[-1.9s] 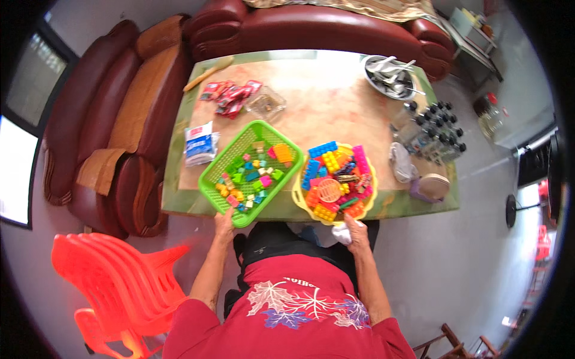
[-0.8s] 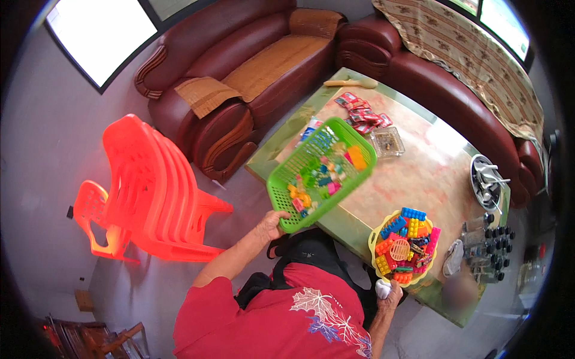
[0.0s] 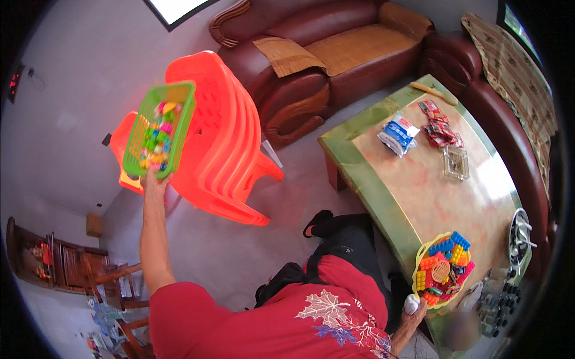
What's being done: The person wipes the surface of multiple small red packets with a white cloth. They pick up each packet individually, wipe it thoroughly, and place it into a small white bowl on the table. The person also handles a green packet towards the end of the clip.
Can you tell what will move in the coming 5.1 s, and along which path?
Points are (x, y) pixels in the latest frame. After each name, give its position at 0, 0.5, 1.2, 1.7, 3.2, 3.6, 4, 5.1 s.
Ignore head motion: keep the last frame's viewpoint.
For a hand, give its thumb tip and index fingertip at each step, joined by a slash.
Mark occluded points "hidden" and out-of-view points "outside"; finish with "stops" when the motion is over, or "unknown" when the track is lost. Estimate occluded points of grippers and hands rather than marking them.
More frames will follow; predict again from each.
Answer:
green basket of toy blocks: (160, 131) (192, 178) (278, 201) (278, 201) hidden hidden hidden hidden
yellow basket of toy blocks: (443, 270) (442, 271) (432, 250) (445, 238) (485, 227) (484, 229) (480, 231) (477, 244)
white cloth: (411, 304) (409, 305) (397, 287) (411, 267) (450, 265) (450, 266) (449, 270) (436, 279)
square glass ashtray: (456, 163) (456, 163) (456, 163) (456, 163) (456, 164) (459, 183) (454, 188) (454, 188)
left hand: (155, 164)/(154, 162) (184, 191)/(190, 190) (225, 145)/(217, 137) (381, 214)/(383, 204) (441, 172)/(435, 170) (444, 195)/(436, 192) (441, 164)/(441, 141) (444, 131)/(434, 115)
right hand: (423, 298)/(421, 296) (420, 300)/(421, 298) (409, 281)/(411, 280) (422, 264)/(424, 263) (460, 260)/(459, 258) (459, 262)/(459, 261) (458, 266)/(459, 264) (448, 276)/(446, 274)

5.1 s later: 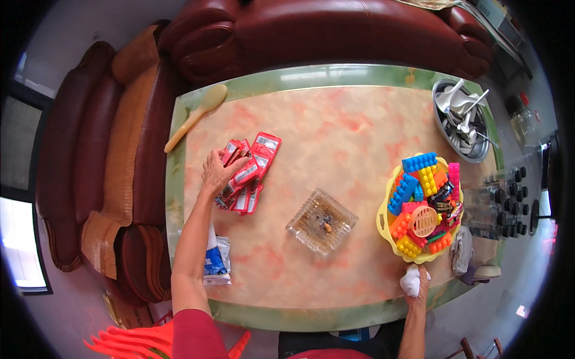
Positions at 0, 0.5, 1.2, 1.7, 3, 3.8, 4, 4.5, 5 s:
white cloth: (411, 281) (415, 283) (415, 285) (416, 287) (333, 267) (376, 280) (390, 299) (395, 330) (412, 306)
square glass ashtray: (322, 223) (322, 223) (322, 223) (322, 223) (321, 222) (344, 190) stops
pile of red packets: (243, 175) (253, 180) (258, 203) (257, 238) (322, 302) stops
small red packet: hidden hidden (279, 171) (271, 183) (271, 183) (268, 178) (270, 195) (297, 302) (307, 269)
left hand: (244, 161)/(222, 151) (260, 187)/(237, 151) (269, 208)/(252, 180) (268, 234)/(245, 213) (315, 286)/(284, 266) (277, 188)/(254, 185) (273, 203)/(261, 195) (287, 290)/(287, 283) (299, 268)/(280, 251)
right hand: (422, 262)/(417, 260) (416, 267)/(413, 263) (416, 262)/(411, 257) (413, 261)/(407, 258) (331, 239)/(332, 246) (365, 268)/(373, 254) (386, 286)/(393, 276) (388, 311)/(394, 304) (388, 285)/(397, 280)

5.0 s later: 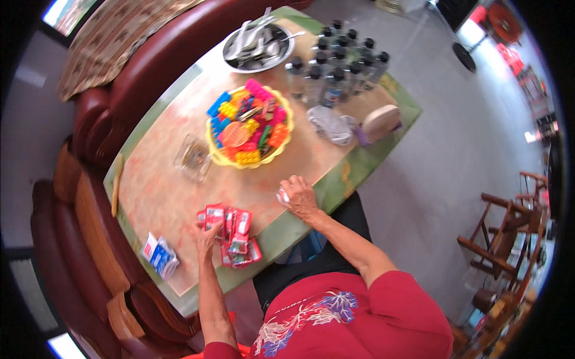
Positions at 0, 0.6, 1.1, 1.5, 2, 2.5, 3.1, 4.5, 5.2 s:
white cloth: (283, 196) (296, 192) (296, 192) (296, 192) (296, 192) (296, 192) (296, 192) (272, 244) (284, 246)
small red packet: (212, 218) (213, 215) (209, 215) (200, 225) (199, 230) (196, 230) (239, 247) (286, 265) (283, 261)
small beige dish: (381, 119) (381, 119) (377, 121) (378, 121) (385, 122) (343, 174) (282, 197) (277, 205) (277, 205)
left hand: (218, 223)/(205, 221) (214, 221)/(204, 218) (214, 222)/(208, 221) (210, 226)/(205, 225) (203, 229)/(196, 230) (195, 227)/(194, 231) (240, 243)/(238, 237) (268, 246)/(284, 229) (269, 250)/(281, 234)
right hand: (281, 194)/(285, 186) (370, 136)/(371, 117) (394, 112)/(390, 103) (394, 112)/(391, 106) (407, 112)/(402, 104) (369, 165)/(376, 171) (303, 197)/(308, 202) (281, 239)/(271, 225) (296, 240)/(286, 226)

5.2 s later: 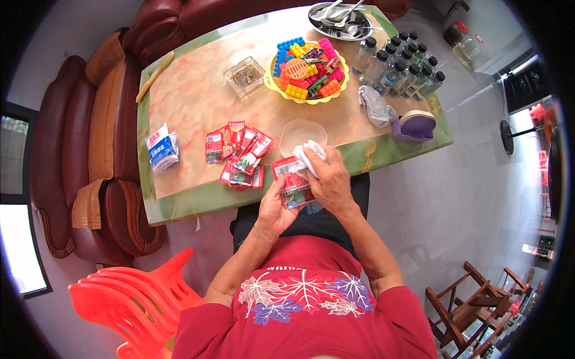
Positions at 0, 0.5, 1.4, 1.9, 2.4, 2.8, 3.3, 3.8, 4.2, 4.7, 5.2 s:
white cloth: (308, 155) (288, 215) (259, 198) (270, 209) (312, 167) (311, 158) (295, 220) (288, 195) (307, 175) (326, 188) (321, 188)
small red packet: (293, 181) (292, 180) (270, 170) (271, 176) (288, 188) (293, 185) (285, 179) (293, 175) (292, 181) (304, 147) (309, 143)
left hand: (279, 175)/(296, 167) (278, 177)/(298, 172) (268, 176)/(283, 185) (267, 183)/(283, 178) (280, 180)/(304, 182) (278, 179)/(290, 172) (270, 179)/(278, 173) (275, 183)/(284, 175) (280, 183)/(288, 173) (294, 150)/(292, 144) (300, 149)/(297, 140)
right hand: (311, 172)/(310, 151) (305, 219)/(290, 204) (263, 210)/(254, 187) (267, 219)/(257, 202) (308, 169)/(302, 155) (310, 167)/(310, 148) (302, 225)/(294, 208) (292, 213)/(285, 195) (306, 197)/(307, 175) (323, 214)/(318, 196) (324, 214)/(320, 198)

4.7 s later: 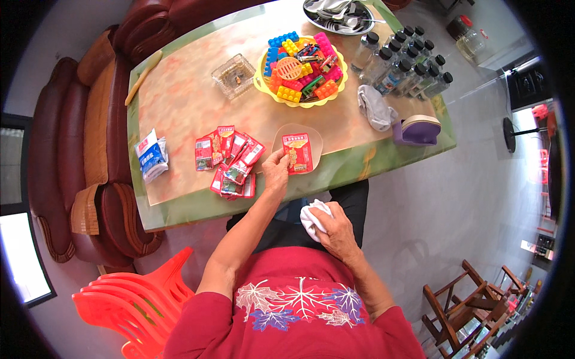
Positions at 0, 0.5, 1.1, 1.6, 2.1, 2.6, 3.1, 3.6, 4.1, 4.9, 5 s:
white cloth: (314, 218) (315, 219) (307, 224) (313, 219) (291, 199) (274, 205) (276, 213) (274, 191) (281, 217) (291, 182) (277, 187)
small red packet: (244, 162) (244, 162) (248, 152) (240, 154) (275, 197) (287, 195) (276, 187) (279, 184) (274, 183) (273, 206) (270, 210)
left hand: (287, 156)/(286, 148) (294, 154)/(290, 144) (260, 162)/(247, 149) (230, 149)/(236, 149) (264, 181)/(287, 175) (252, 183)/(300, 184) (245, 177)/(287, 167) (253, 181)/(291, 172) (251, 174)/(278, 164) (254, 191)/(282, 175) (256, 187)/(285, 175)
right hand: (316, 227)/(311, 209) (318, 227)/(314, 211) (310, 230)/(305, 215) (316, 226)/(312, 208) (290, 206)/(289, 187) (279, 213)/(272, 197) (282, 223)/(275, 206) (280, 200)/(276, 180) (286, 226)/(279, 209) (286, 196)/(289, 172) (279, 201)/(279, 177)

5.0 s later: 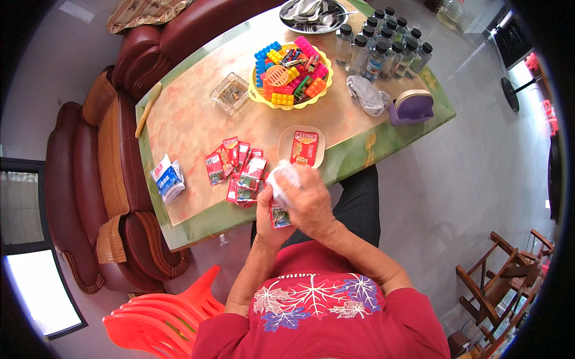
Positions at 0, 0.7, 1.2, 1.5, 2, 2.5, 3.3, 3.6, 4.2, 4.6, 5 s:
white cloth: (282, 182) (284, 186) (287, 211) (285, 172) (296, 225) (314, 216) (316, 214) (314, 214) (317, 196) (286, 187) (287, 199)
small red packet: (280, 206) (272, 183) (276, 183) (282, 202) (273, 182) (293, 142) (289, 146) stops
small red packet: (252, 173) (252, 173) (252, 173) (252, 173) (252, 173) (252, 173) (254, 170) (251, 165) (243, 165) (295, 171) (302, 176)
left hand: (263, 186)/(289, 172) (264, 176)/(285, 162) (264, 177)/(290, 162) (269, 181)/(295, 168) (277, 175)/(280, 166) (305, 155)/(277, 132) (266, 180)/(245, 167) (256, 177)/(245, 167) (236, 171)/(239, 161) (274, 186)/(287, 174) (270, 187)/(293, 179)
right hand: (287, 195)/(282, 172) (291, 197)/(284, 177) (294, 216)/(283, 197) (290, 185)/(282, 163) (297, 232)/(288, 216) (318, 222)/(308, 207) (318, 219)/(311, 206) (317, 221)/(309, 208) (316, 205)/(311, 187) (289, 197)/(284, 176) (291, 208)/(286, 189)

